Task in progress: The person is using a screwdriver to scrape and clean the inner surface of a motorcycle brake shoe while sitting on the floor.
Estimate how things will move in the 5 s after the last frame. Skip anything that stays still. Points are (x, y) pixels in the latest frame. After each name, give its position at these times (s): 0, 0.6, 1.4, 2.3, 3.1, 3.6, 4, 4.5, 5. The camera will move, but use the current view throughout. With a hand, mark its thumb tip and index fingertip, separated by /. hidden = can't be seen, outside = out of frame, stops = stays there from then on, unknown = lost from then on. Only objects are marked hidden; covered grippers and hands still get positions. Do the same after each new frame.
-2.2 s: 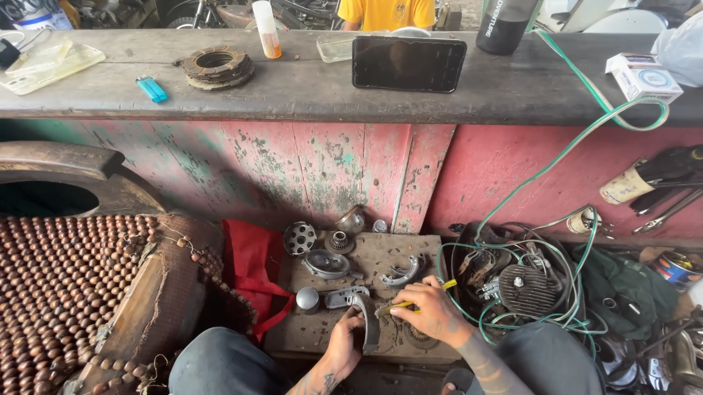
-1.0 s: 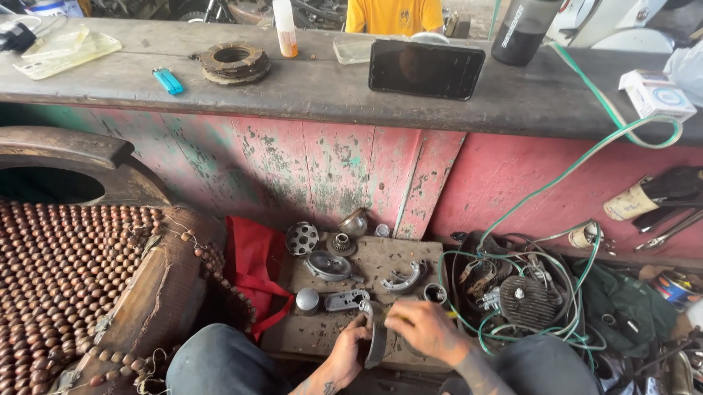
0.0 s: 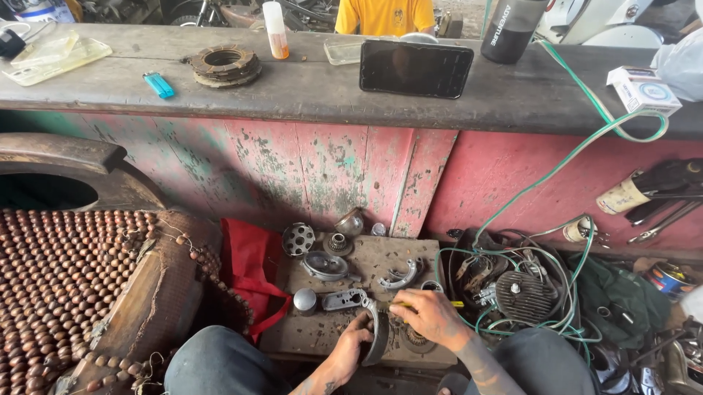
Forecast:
curved grey metal brake shoe: (379, 332) (373, 332) (368, 332) (361, 334) (356, 333) (358, 339) (357, 337) (359, 336) (361, 332)
thin yellow-handled brush tool: (424, 305) (423, 309) (424, 309) (413, 317) (414, 307) (414, 303) (403, 319) (411, 310) (430, 299)
left hand: (372, 339)/(383, 317) (365, 335)/(386, 313) (363, 310)/(370, 330) (356, 310)/(368, 331) (352, 304)/(364, 331) (361, 303)/(371, 332) (359, 305)/(373, 323) (356, 302)/(372, 325) (356, 302)/(376, 313)
right hand: (392, 308)/(397, 306) (387, 311)/(390, 311) (390, 310)/(396, 310) (373, 326)/(379, 326) (379, 312)/(384, 316) (385, 312)/(397, 308) (374, 326)/(384, 325) (377, 316)/(388, 318) (396, 296)/(410, 300)

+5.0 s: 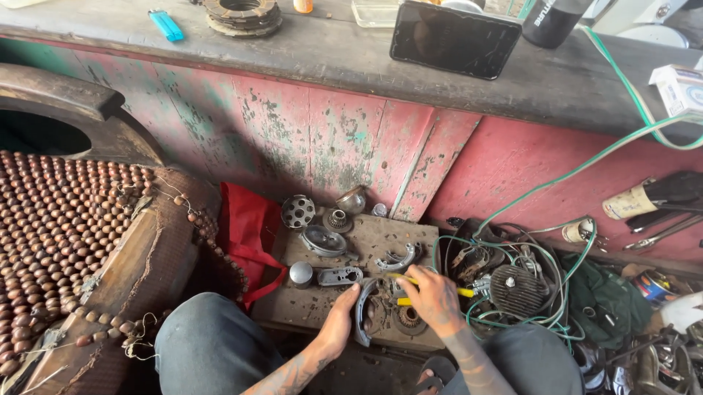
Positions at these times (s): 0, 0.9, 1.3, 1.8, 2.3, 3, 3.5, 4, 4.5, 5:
curved grey metal brake shoe: (359, 313) (377, 293) (376, 290) (354, 282) (355, 286) (350, 284) (372, 289) (377, 297) (369, 291) (377, 302)
thin yellow-handled brush tool: (431, 285) (411, 327) (418, 329) (393, 301) (400, 296) (410, 291) (411, 296) (408, 295) (408, 298) (401, 295)
left hand: (357, 283)/(375, 295) (373, 295)/(384, 284) (374, 297)/(380, 281) (349, 289)/(352, 273) (339, 282)/(342, 259) (340, 282)/(347, 264) (363, 295)/(372, 282) (372, 302)/(381, 288) (363, 292)/(372, 279) (374, 302)/(386, 288)
right hand: (396, 279)/(410, 285) (389, 286)/(391, 294) (391, 290)/(392, 297) (387, 299)/(383, 296) (396, 295)/(386, 293) (407, 289)/(400, 286) (392, 290)/(387, 289) (387, 291)/(389, 295) (383, 299)/(385, 304) (386, 289)/(389, 295)

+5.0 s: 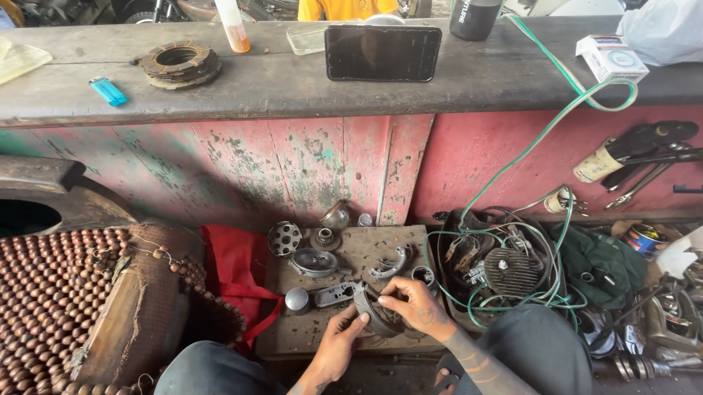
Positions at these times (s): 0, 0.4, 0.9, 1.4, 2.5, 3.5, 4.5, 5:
curved grey metal brake shoe: (371, 312) (371, 311) (365, 310) (360, 312) (365, 321) (365, 303) (370, 296) (365, 289)
thin yellow-handled brush tool: (393, 300) (398, 300) (406, 303) (397, 307) (412, 295) (416, 289) (412, 287) (409, 282)
left hand: (367, 312)/(378, 296) (365, 311)/(376, 299) (360, 310)/(371, 305) (352, 304)/(364, 300) (359, 302)/(372, 298) (368, 311)/(370, 302) (379, 309)/(375, 292) (377, 296)/(372, 276)
right hand: (377, 297)/(382, 302) (379, 299)/(382, 301) (379, 311)/(384, 313) (375, 315)/(381, 319) (386, 299)/(386, 294) (389, 286)/(393, 287) (389, 285)/(390, 282) (387, 280)/(387, 283)

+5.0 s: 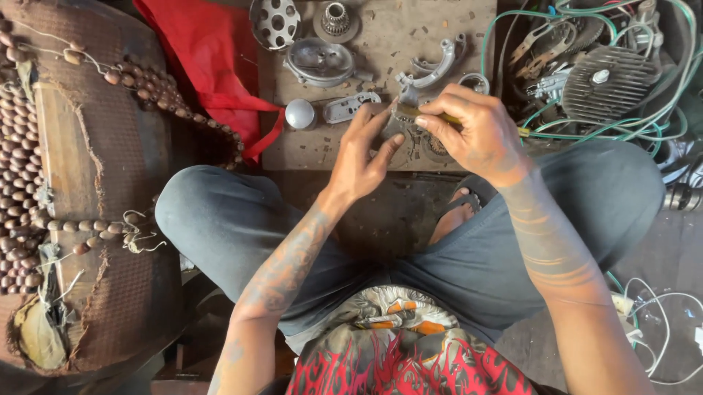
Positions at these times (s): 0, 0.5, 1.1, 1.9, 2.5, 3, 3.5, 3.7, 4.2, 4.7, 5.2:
curved grey metal brake shoe: (386, 123) (328, 129) (341, 232) (368, 299) (388, 196) (384, 161) (383, 159) (387, 179) (385, 189) (379, 178) (389, 181)
thin yellow-handled brush tool: (456, 120) (494, 133) (495, 174) (480, 305) (506, 127) (493, 103) (498, 78) (491, 106) (473, 156) (468, 169) (520, 118)
left hand: (402, 134)/(398, 102) (334, 148)/(339, 124) (340, 233)/(354, 214) (399, 267)/(429, 262) (421, 132)/(461, 146) (414, 95)/(438, 112) (408, 97)/(428, 101) (418, 123)/(440, 125) (416, 130)/(438, 145) (408, 125)/(416, 135) (413, 118)/(442, 129)
right hand: (421, 113)/(421, 117) (451, 128)/(447, 127) (443, 170)/(442, 164) (403, 313)/(403, 312) (429, 167)/(443, 157) (418, 152)/(425, 149) (432, 114)/(434, 104) (422, 152)/(428, 142) (421, 199)/(417, 181) (412, 210)/(408, 196) (441, 145)/(444, 137)

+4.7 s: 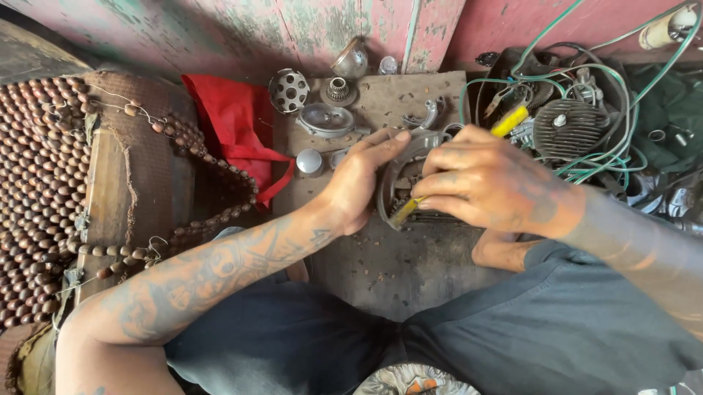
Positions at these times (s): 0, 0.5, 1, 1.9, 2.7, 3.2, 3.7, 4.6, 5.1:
curved grey metal brake shoe: (387, 182) (395, 187) (392, 169) (439, 159) (408, 130) (440, 155) (461, 175) (436, 138) (431, 123)
thin yellow-handled brush tool: (459, 166) (493, 123) (524, 99) (547, 97) (597, 84) (561, 87) (495, 126) (509, 94) (531, 63)
left hand: (407, 135)/(414, 145) (410, 131)/(435, 141) (399, 119)/(420, 124) (429, 187)/(446, 145) (443, 183)/(446, 175) (437, 216)/(464, 207) (456, 235)/(467, 226) (431, 126)/(458, 142) (424, 105)/(454, 116)
right hand: (417, 207)/(412, 195) (436, 151)/(437, 144) (466, 123)/(465, 114) (493, 118)/(493, 107) (515, 123)/(524, 108) (501, 114)/(505, 100) (459, 122)/(445, 120) (466, 95)/(464, 90) (486, 60)/(471, 46)

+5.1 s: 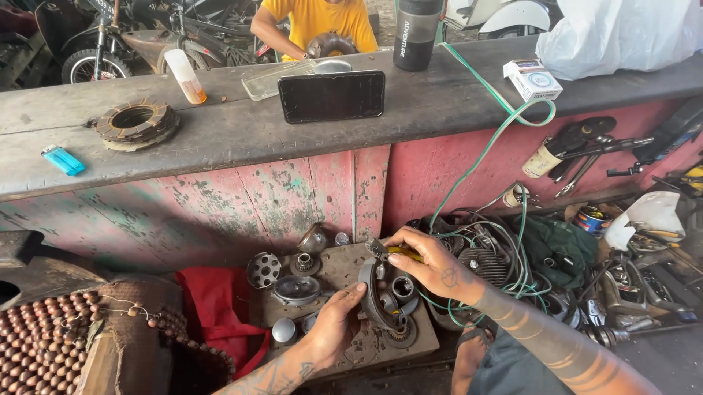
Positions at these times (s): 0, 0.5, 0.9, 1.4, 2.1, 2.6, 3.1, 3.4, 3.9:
curved grey metal brake shoe: (371, 294) (360, 299) (357, 311) (363, 309) (364, 315) (358, 321) (363, 321) (361, 327) (372, 334)
thin yellow-handled brush tool: (415, 256) (407, 258) (412, 271) (408, 272) (413, 269) (405, 288) (408, 286) (409, 283) (425, 265)
left hand: (364, 283)/(385, 287) (351, 282)/(370, 290) (351, 301)/(364, 300) (358, 302)/(370, 293) (358, 305)/(372, 298) (352, 301)/(367, 304) (355, 303)/(370, 304) (353, 304)/(371, 308) (366, 313)/(385, 311)
right hand: (390, 257)/(382, 249) (386, 267)/(381, 266) (393, 282)/(388, 279) (391, 285)/(387, 282) (392, 278)/(391, 274) (385, 307)/(381, 301) (385, 301)/(383, 299) (382, 303)/(383, 302) (398, 277)/(394, 275)

